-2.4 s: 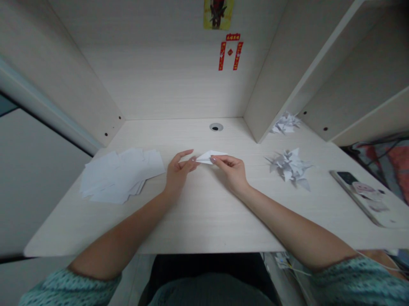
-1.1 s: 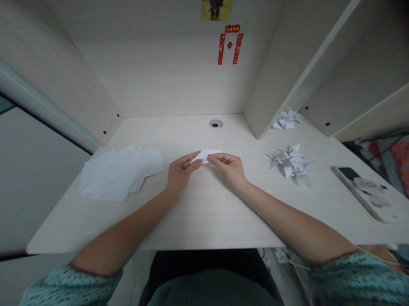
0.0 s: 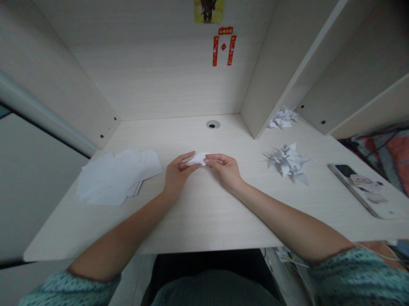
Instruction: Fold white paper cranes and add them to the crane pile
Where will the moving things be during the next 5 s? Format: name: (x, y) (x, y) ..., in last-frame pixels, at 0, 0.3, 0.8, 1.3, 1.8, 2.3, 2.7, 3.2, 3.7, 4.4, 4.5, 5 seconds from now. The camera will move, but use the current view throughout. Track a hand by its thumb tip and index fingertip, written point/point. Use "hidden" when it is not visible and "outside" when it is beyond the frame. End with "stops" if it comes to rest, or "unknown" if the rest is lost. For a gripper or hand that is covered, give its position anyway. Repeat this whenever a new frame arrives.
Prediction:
partly folded white paper crane: (199, 159) (196, 160) (202, 157) (203, 156) (204, 156) (213, 153) (207, 166) (202, 160) (201, 158) (202, 162) stops
left hand: (201, 165)/(195, 152) (201, 166)/(196, 155) (201, 163)/(199, 153) (202, 166)/(200, 153) (199, 164)/(197, 152) (204, 169)/(203, 154) (203, 167)/(204, 165) (202, 164)/(199, 161) (201, 165)/(183, 145) (201, 166)/(203, 161) stops
right hand: (206, 161)/(206, 158) (205, 162)/(204, 160) (209, 157)/(210, 155) (205, 162)/(209, 152) (208, 159)/(217, 154) (221, 149)/(223, 146) (211, 160)/(207, 160) (202, 168)/(202, 161) (204, 165)/(204, 159) (206, 163)/(205, 162) stops

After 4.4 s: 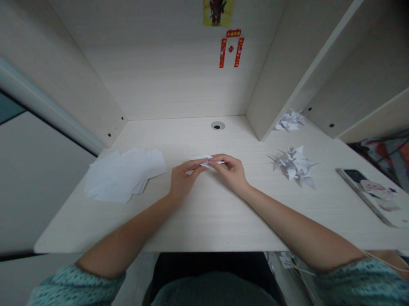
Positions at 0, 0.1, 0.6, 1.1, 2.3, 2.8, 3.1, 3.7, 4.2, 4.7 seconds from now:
left hand: (206, 167)/(207, 161) (206, 167)/(208, 161) (206, 164)/(207, 162) (204, 164)/(206, 161) (204, 164)/(202, 159) (199, 161)/(199, 158) (200, 162)/(199, 158) (200, 161)/(199, 158) (201, 161)/(199, 157) (202, 163)/(202, 159)

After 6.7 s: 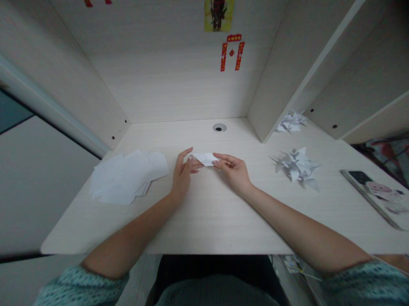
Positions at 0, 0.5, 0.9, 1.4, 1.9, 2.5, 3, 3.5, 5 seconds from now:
left hand: (193, 158)/(193, 149) (206, 167)/(208, 160) (205, 167)/(206, 162) (206, 166)/(207, 165) (205, 165)/(204, 163) (201, 162)/(201, 160) (204, 165)/(203, 163) stops
right hand: (214, 162)/(213, 156) (215, 165)/(211, 165) (211, 168)/(209, 162) (211, 168)/(211, 165) (211, 167)/(211, 164) (214, 162)/(214, 161) (212, 166)/(212, 162) (212, 166)/(213, 162) (212, 166)/(213, 165)

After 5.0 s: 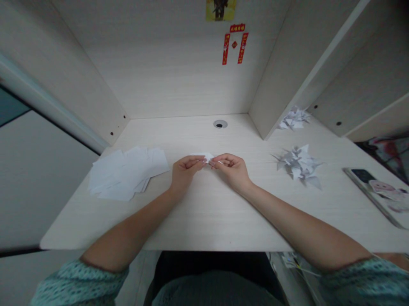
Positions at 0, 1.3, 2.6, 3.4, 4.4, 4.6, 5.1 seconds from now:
partly folded white paper crane: (208, 157) (207, 160) (214, 159) (217, 158) (216, 158) (216, 155) (216, 159)
left hand: (205, 162)/(204, 158) (207, 162)/(194, 164) (208, 164)/(207, 156) (207, 162)/(207, 161) (206, 162)/(207, 162) (204, 160)/(205, 162) (207, 163)/(207, 166)
right hand: (212, 163)/(213, 162) (217, 156)/(218, 152) (213, 161)/(213, 154) (218, 157)/(220, 150) (218, 158)/(219, 151) (217, 158)/(221, 143) (216, 157)/(217, 152)

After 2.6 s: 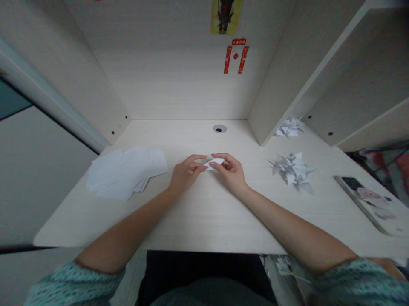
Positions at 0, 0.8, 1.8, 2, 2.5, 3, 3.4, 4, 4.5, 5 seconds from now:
left hand: (206, 167)/(206, 159) (206, 165)/(206, 164) (205, 165)/(206, 165) (203, 163)/(204, 165) (206, 166)/(206, 168) (203, 163)/(206, 166) (206, 166)/(206, 170) (199, 158)/(202, 161) (205, 165)/(206, 165) (204, 163)/(203, 156)
right hand: (212, 164)/(212, 157) (217, 160)/(218, 154) (216, 161)/(218, 155) (216, 161)/(220, 147) (215, 161)/(216, 155) (214, 160)/(213, 157) (213, 161)/(212, 159) (216, 158)/(216, 155) (212, 162)/(210, 158) (209, 167)/(207, 160)

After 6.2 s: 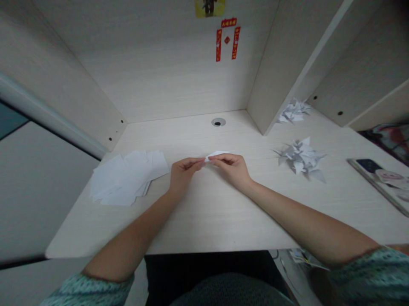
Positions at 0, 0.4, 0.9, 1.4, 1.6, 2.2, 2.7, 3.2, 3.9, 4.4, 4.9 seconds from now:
left hand: (205, 163)/(204, 159) (204, 161)/(203, 158) (203, 161)/(202, 157) (201, 159)/(200, 154) (202, 160)/(201, 155) (203, 161)/(201, 155) (204, 160)/(202, 154) (203, 159)/(203, 155) (211, 166)/(210, 168) stops
right hand: (211, 161)/(210, 160) (213, 157)/(212, 157) (212, 158)/(212, 157) (212, 158)/(212, 157) (212, 158)/(212, 156) (213, 157)/(214, 156) (214, 157)/(215, 154) (214, 156)/(215, 154) (213, 161)/(219, 147) (213, 161)/(219, 144) (213, 161)/(216, 146)

